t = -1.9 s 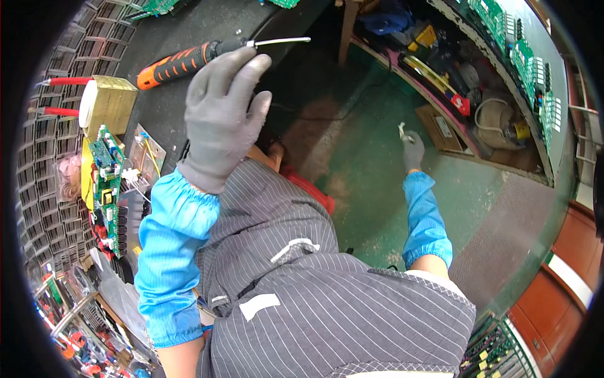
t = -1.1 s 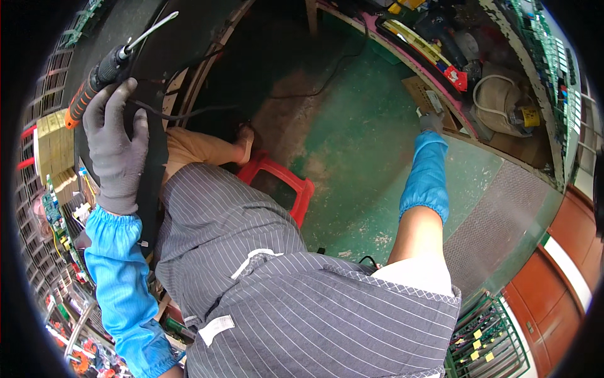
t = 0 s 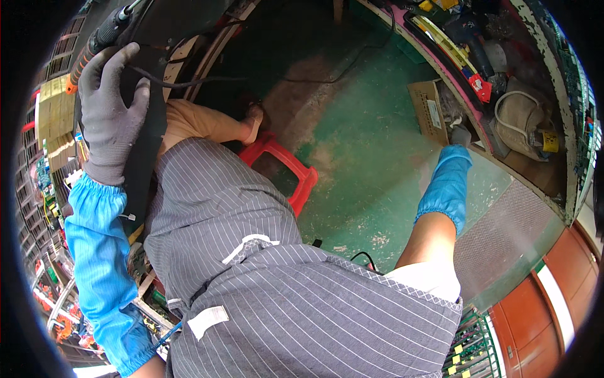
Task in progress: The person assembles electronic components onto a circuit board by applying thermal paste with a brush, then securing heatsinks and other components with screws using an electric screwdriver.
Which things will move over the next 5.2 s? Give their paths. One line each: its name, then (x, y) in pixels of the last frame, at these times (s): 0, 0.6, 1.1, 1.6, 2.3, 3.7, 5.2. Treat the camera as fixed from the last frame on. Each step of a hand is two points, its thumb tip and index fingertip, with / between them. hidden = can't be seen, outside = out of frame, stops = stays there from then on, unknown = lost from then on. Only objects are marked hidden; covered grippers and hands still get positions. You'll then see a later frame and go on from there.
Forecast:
green circuit board with heatsink: (49, 194) (49, 194) (49, 194) (49, 194) (49, 194) (74, 223) (77, 226)
left hand: (135, 79)/(133, 43) (129, 88)/(126, 50) (157, 69)/(147, 27) (186, 69)/(179, 38) (118, 270)/(108, 263) (85, 220)/(82, 212) (99, 271)/(85, 260)
right hand: (449, 125)/(453, 122) (448, 118)/(451, 115) (441, 110)/(440, 105) (339, 51)/(339, 38) unknown

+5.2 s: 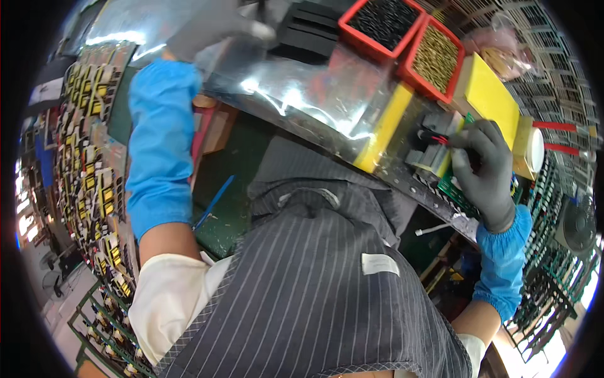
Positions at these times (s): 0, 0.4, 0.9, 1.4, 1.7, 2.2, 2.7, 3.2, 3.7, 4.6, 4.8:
green circuit board with heatsink: (455, 170) (453, 174) (455, 173) (456, 172) (468, 168) (473, 167) (471, 170) (470, 165) (471, 165) (465, 159) (469, 170)
black insulating sheet: (261, 14) (427, 115) (444, 107) (449, 106) (445, 106) (447, 108) (446, 108) (445, 105) (444, 104) (430, 118) (433, 121)
left hand: (268, 32)/outside (439, 135)/(442, 108) (454, 121)/(448, 118) (456, 123)/(450, 114) (453, 123)/(442, 116) (452, 122)/(447, 115) (453, 122)/(450, 111) (454, 120)/(457, 104) (452, 117)/(458, 105) (443, 118)/(441, 86) (443, 121)/(444, 90)
right hand: (457, 150)/(456, 144) (459, 151)/(456, 141) (458, 148)/(455, 141) (457, 146)/(461, 134) (439, 63)/(432, 42) (441, 48)/(430, 34) (432, 53)/(426, 40) (444, 23)/(431, 20) (463, 26)/(451, 20) (470, 190)/(475, 174) (528, 225)/(536, 214)

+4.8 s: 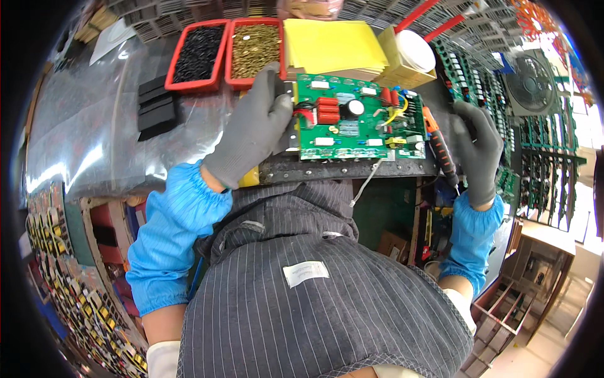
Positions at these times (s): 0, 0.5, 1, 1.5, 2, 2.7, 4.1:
orange and black electric screwdriver: (439, 145) (441, 135) (491, 182) (466, 172) (494, 154) (513, 153) (499, 116)
green circuit board with heatsink: (357, 117) (359, 122) (355, 119) (354, 118) (353, 119) (348, 122) (345, 122)
black insulating sheet: (282, 104) (272, 94) (277, 95) (279, 100) (285, 105) (282, 130) (282, 133)
small brass screw: hidden hidden hidden (333, 137) (319, 98) hidden (294, 89)
left hand: (287, 98)/(277, 71) (279, 93)/(271, 66) (282, 92)/(271, 65) (283, 94)/(272, 62) (287, 97)/(299, 76) (289, 96)/(292, 91) (288, 96)/(291, 91)
right hand: (458, 121)/(459, 105) (433, 149)/(437, 141) (527, 192)/(551, 131) (502, 179)/(504, 154) (533, 157)/(537, 105) (458, 118)/(505, 62) (472, 88)/(502, 42)

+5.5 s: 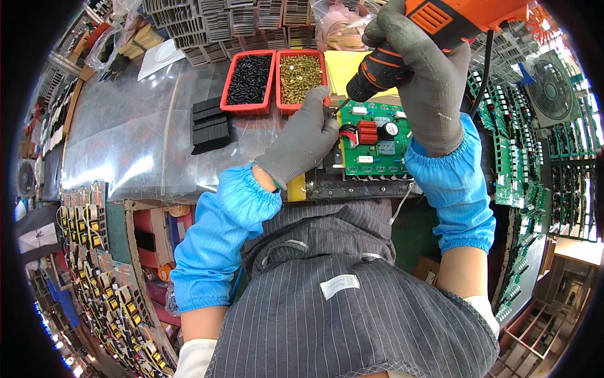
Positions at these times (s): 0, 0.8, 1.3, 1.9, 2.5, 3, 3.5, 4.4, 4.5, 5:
orange and black electric screwdriver: (425, 28) (367, 50) (500, 136) (510, 168) (506, 169) (498, 161) (504, 148) (486, 128) (488, 126) (527, 104)
black insulating sheet: (330, 132) (330, 130) (318, 113) (318, 113) (318, 113) (318, 113) (318, 113) (318, 113) (318, 113) (322, 129)
small brass screw: hidden hidden hidden (355, 157) (351, 155) (329, 152) (323, 155) (314, 160) (317, 159) hidden
left hand: (332, 123)/(326, 93) (330, 122)/(329, 99) (302, 142)/(297, 110) (356, 170)/(348, 150) (348, 170)/(344, 155) (334, 162)/(328, 148) (340, 157)/(333, 144) (327, 165)/(317, 156) (328, 166)/(318, 157) (315, 189)/(286, 109)
right hand: (409, 13)/outside (342, 13)/outside (503, 121)/(505, 48) (546, 188)/(540, 151) (544, 212)/(550, 166) (541, 200)/(544, 156) (499, 152)/(511, 75) (518, 123)/(513, 64) (518, 114)/(511, 62) (448, 81)/(464, 25)

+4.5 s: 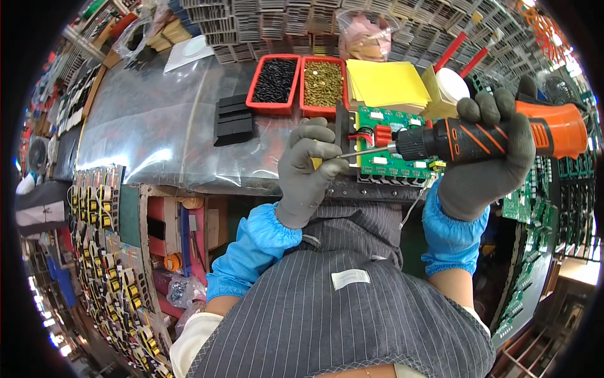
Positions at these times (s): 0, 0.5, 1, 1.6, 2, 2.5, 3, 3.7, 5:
orange and black electric screwdriver: (495, 137) (503, 98) (498, 106) (455, 74) (447, 65) (552, 95) (493, 161) (470, 151) (470, 151)
green circuit board with heatsink: (396, 144) (396, 144) (396, 144) (396, 144) (396, 144) (396, 144) (396, 144) (395, 150) (415, 147)
black insulating sheet: (343, 132) (346, 140) (349, 145) (346, 145) (347, 144) (343, 142) (329, 141) hidden (356, 143)
small brass screw: (339, 157) hidden hidden (353, 156) (353, 152) hidden hidden hidden hidden
left hand: (347, 167)/(338, 158) (333, 188)/(311, 112) (357, 179)/(366, 117) (358, 178)/(366, 126) (359, 178)/(365, 125) (357, 185)/(359, 110) (313, 191)/(292, 114) (355, 179)/(374, 113) (361, 178)/(358, 119)
right hand: (521, 124)/(519, 78) (458, 92)/(476, 44) (505, 108)/(467, 78) (432, 75)/(429, 28) (381, 87)/(385, 28) (469, 86)/(485, 36) (484, 163)/(489, 151) (410, 178)/(412, 127) (433, 180)/(428, 188)

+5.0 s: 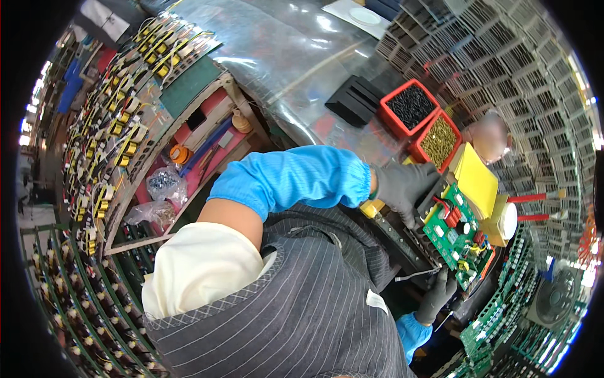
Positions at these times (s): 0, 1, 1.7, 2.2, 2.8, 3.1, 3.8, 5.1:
green circuit board with heatsink: (457, 234) (265, 73) (250, 53) (252, 3) outside stops
black insulating sheet: (429, 198) (180, 123) (195, 82) (225, 24) (227, 2) (227, 2) (227, 2) hidden
left hand: (405, 225)/(438, 182) (244, 140)/(221, 99) (242, 96)/(218, 77) (260, 29)/(223, 24) (277, 31)/(256, 15) (361, 76)/(359, 37) (373, 159)/(376, 129) (386, 186)/(392, 182)
right hand: (445, 267)/(436, 270) (324, 93)/(319, 78) (282, 119)/(291, 100) (291, 170)/(283, 150) (335, 178)/(328, 160) (381, 127)/(376, 106) (493, 161)/(499, 139) (438, 235)/(444, 232)

